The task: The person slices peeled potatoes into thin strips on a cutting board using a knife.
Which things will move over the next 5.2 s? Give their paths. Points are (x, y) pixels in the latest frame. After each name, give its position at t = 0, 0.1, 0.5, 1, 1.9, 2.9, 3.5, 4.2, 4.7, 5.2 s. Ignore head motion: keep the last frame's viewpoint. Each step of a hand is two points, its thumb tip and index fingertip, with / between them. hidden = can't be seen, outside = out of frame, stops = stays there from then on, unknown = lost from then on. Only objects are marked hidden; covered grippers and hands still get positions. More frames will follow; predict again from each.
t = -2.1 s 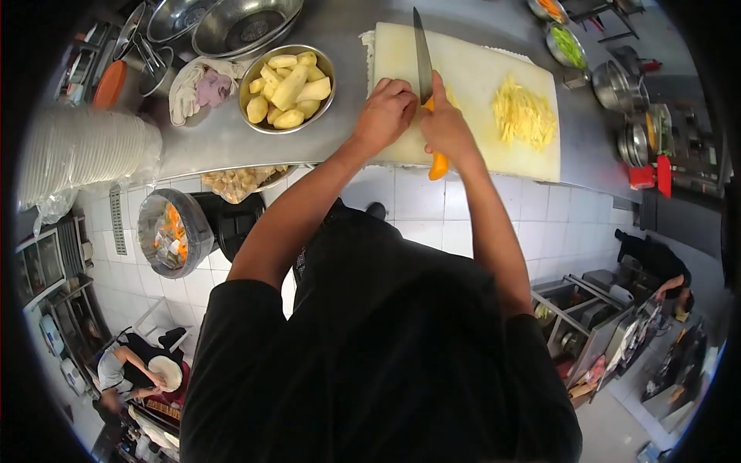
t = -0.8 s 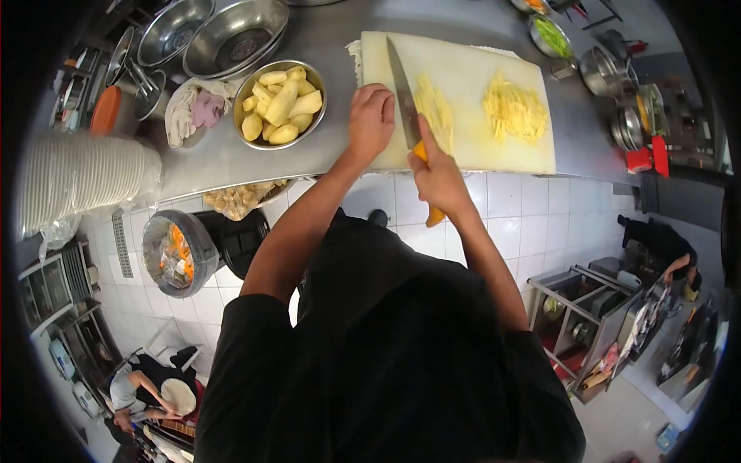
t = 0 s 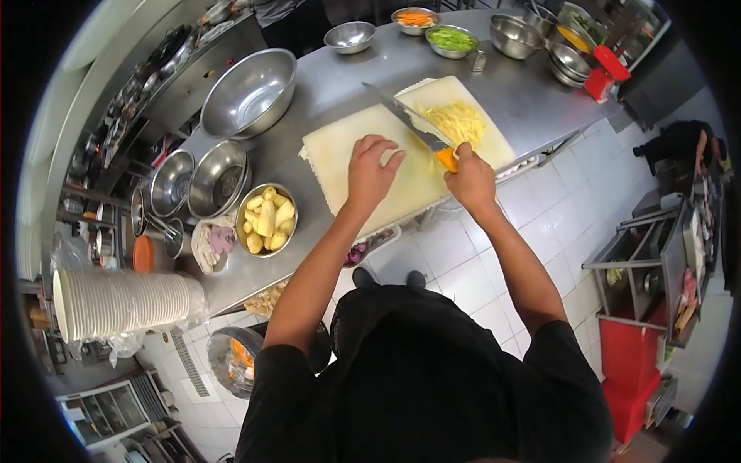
knife with orange handle: (425, 137) (429, 138) (451, 150) (445, 153) (458, 153) (453, 176) (474, 189) (460, 180) (433, 192) (417, 202)
small bunch of potato strips: (426, 131) (433, 128) (462, 135) (458, 126) (458, 123) hidden hidden hidden hidden hidden
left hand: (400, 153)/(393, 147) (425, 150)/(418, 141) (458, 122)/(453, 122) (457, 136)/(450, 130) (447, 117)/(444, 112) (465, 110)/(470, 103) (451, 159)/(448, 153) (454, 119)/(465, 112) (466, 158)/(464, 144) (257, 258)/(246, 250)
right hand: (452, 171)/(460, 155) (455, 174)/(464, 160) (466, 175)/(470, 163) (461, 176)/(465, 163) (473, 184)/(480, 175) (470, 214)/(480, 199) (488, 225)/(499, 215) (471, 219)/(484, 202) (447, 224)/(453, 205) (431, 228)/(431, 213)

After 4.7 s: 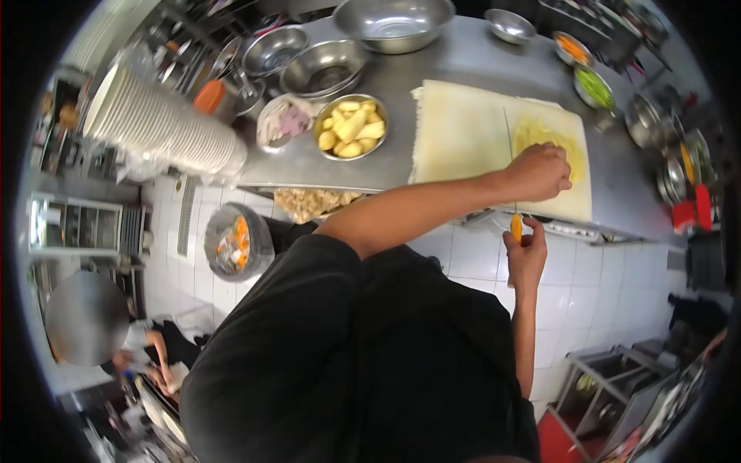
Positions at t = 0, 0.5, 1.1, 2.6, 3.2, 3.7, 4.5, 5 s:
knife with orange handle: (514, 199) (495, 198) (495, 199) (495, 203) (498, 208) (490, 210) (487, 205) (478, 177)
peeled potato piece: hidden hidden (330, 124) (462, 145) (463, 149) (467, 156) stops
left hand: (559, 190)/(564, 178) (323, 155)/(316, 142) (359, 135)/(350, 116) (460, 162)/(465, 135) (460, 160)/(468, 140) (466, 168)/(471, 150) stops
right hand: (509, 234)/(522, 221) (492, 228)/(499, 215) (490, 230)/(497, 216) (488, 223)/(503, 205) (493, 228)/(503, 214) (485, 225)/(495, 216) (482, 225)/(492, 219) (472, 190)/(481, 187)

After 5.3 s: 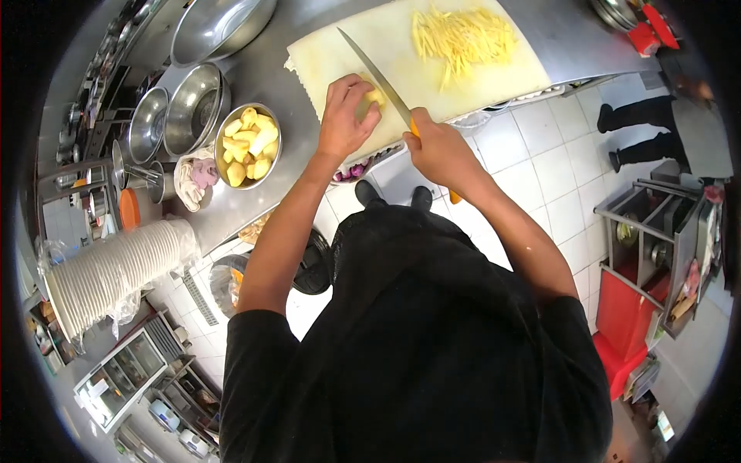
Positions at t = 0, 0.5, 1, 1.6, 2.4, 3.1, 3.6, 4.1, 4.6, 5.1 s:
knife with orange handle: (405, 115) (409, 124) (390, 103) (406, 115) (394, 105) (388, 101) (426, 135) (437, 151) (441, 163) (431, 151)
right hand: (408, 136)/(418, 126) (413, 145)/(424, 136) (390, 119)/(401, 112) (411, 140)/(423, 130) (397, 124)/(409, 115) (391, 118)/(402, 110) (434, 166)/(448, 157) (446, 181)/(458, 176) (453, 196)/(465, 190) (443, 184)/(454, 173)

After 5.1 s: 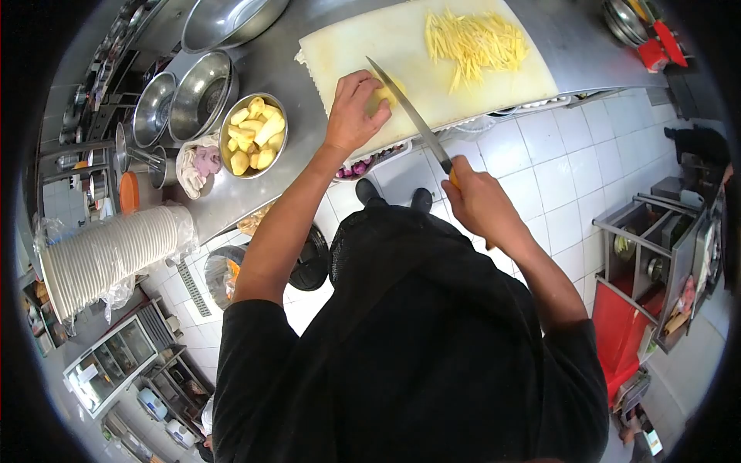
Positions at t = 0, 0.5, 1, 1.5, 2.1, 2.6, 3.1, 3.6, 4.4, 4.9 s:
knife with orange handle: (438, 150) (410, 115) (423, 129) (412, 112) (399, 100) (413, 114) (411, 108) (411, 111) (399, 100) (426, 136)
right hand: (448, 184)/(459, 174) (414, 138)/(424, 131) (429, 156)/(440, 144) (417, 137)/(428, 128) (402, 120)/(414, 112) (417, 138)/(430, 130) (419, 135)/(432, 127) (417, 136)/(429, 127) (401, 119)/(413, 112) (430, 161)/(442, 152)

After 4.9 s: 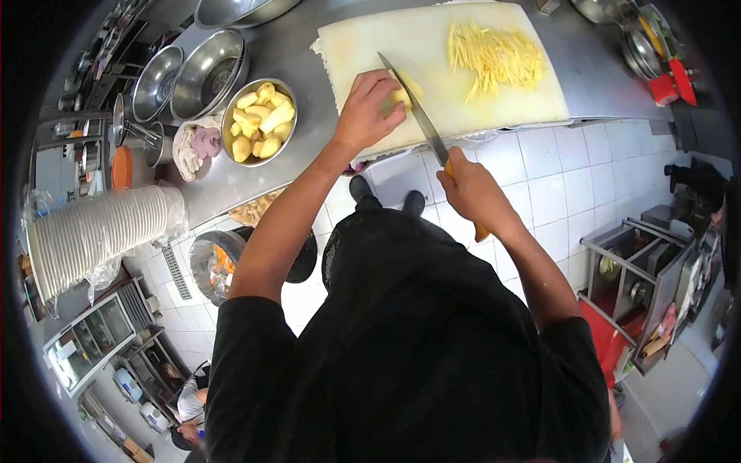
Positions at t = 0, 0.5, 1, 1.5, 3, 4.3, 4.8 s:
knife with orange handle: (438, 145) (438, 144) (443, 147) (436, 133) (439, 139) (416, 112) (439, 150)
right hand: (438, 170)/(451, 162) (441, 173)/(453, 165) (450, 180)/(461, 171) (440, 164)/(453, 156) (443, 168)/(456, 158) (418, 133)/(430, 125) (444, 184)/(456, 175)

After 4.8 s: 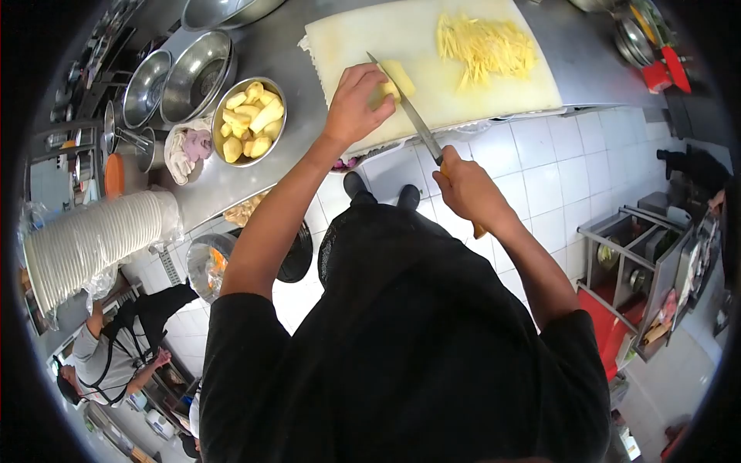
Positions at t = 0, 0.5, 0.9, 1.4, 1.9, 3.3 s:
knife with orange handle: (431, 142) (439, 142) (445, 156) (445, 154) (440, 146) (419, 117)
right hand: (438, 176)/(450, 167) (444, 175)/(457, 167) (455, 187)/(465, 183) (456, 187)/(466, 184) (447, 178)/(459, 173) (423, 146)/(436, 138)

